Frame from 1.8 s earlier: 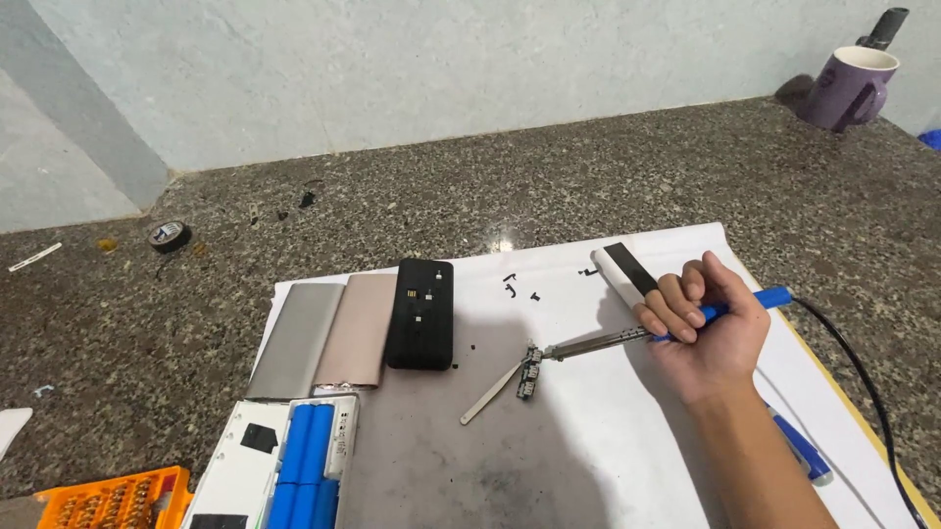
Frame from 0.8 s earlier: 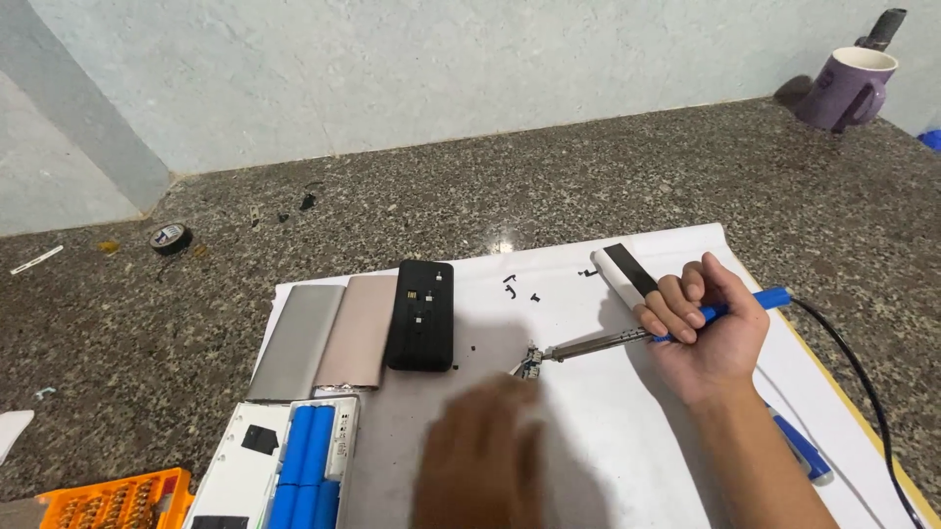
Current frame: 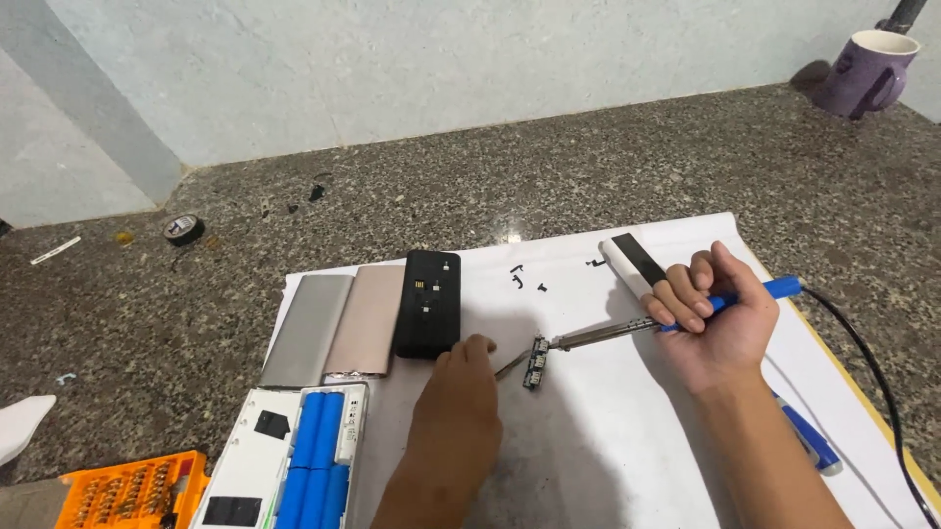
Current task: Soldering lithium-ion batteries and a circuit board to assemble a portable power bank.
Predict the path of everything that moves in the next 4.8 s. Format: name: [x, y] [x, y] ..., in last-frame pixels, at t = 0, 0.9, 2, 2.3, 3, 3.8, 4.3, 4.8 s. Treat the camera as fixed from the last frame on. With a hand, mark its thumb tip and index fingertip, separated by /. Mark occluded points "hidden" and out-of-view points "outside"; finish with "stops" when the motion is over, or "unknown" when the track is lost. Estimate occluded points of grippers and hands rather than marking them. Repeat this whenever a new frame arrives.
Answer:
metal tweezers: [507, 369] [491, 347] [495, 334] [498, 339] [499, 341] [501, 343] [489, 347] [478, 352]
left hand: [469, 412]/[492, 356] [505, 362]/[510, 364] [503, 359]/[510, 354] [503, 366]/[512, 355] [506, 368]/[516, 352] [504, 373]/[520, 353] [506, 374]/[521, 356] [507, 365]/[520, 346]
right hand: [714, 248]/[708, 289] [719, 245]/[708, 288] [722, 247]/[707, 287] [740, 242]/[712, 289] [757, 240]/[716, 289] stops

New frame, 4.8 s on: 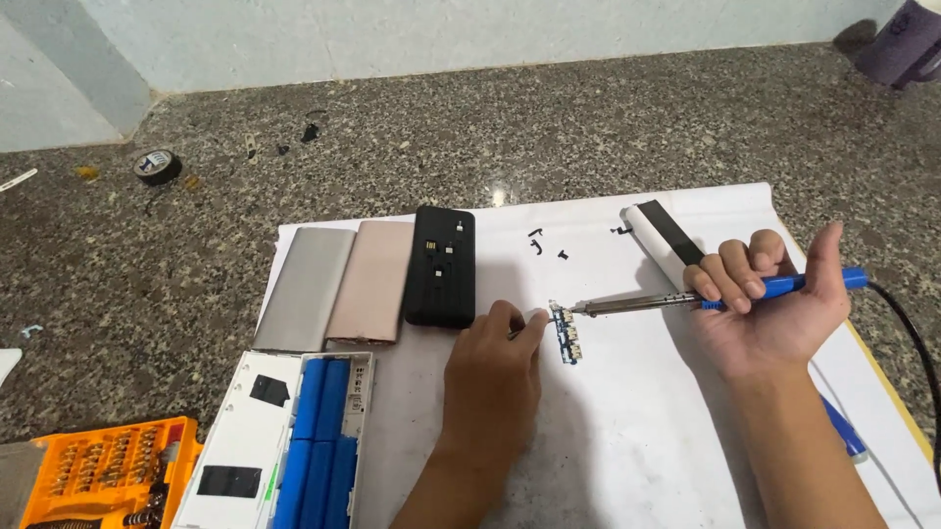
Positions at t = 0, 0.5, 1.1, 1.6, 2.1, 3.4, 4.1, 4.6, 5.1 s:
right hand: [832, 221]/[767, 273] [834, 222]/[771, 273] [836, 224]/[773, 276] [821, 223]/[770, 276] [796, 223]/[770, 278] [786, 224]/[770, 277] stops

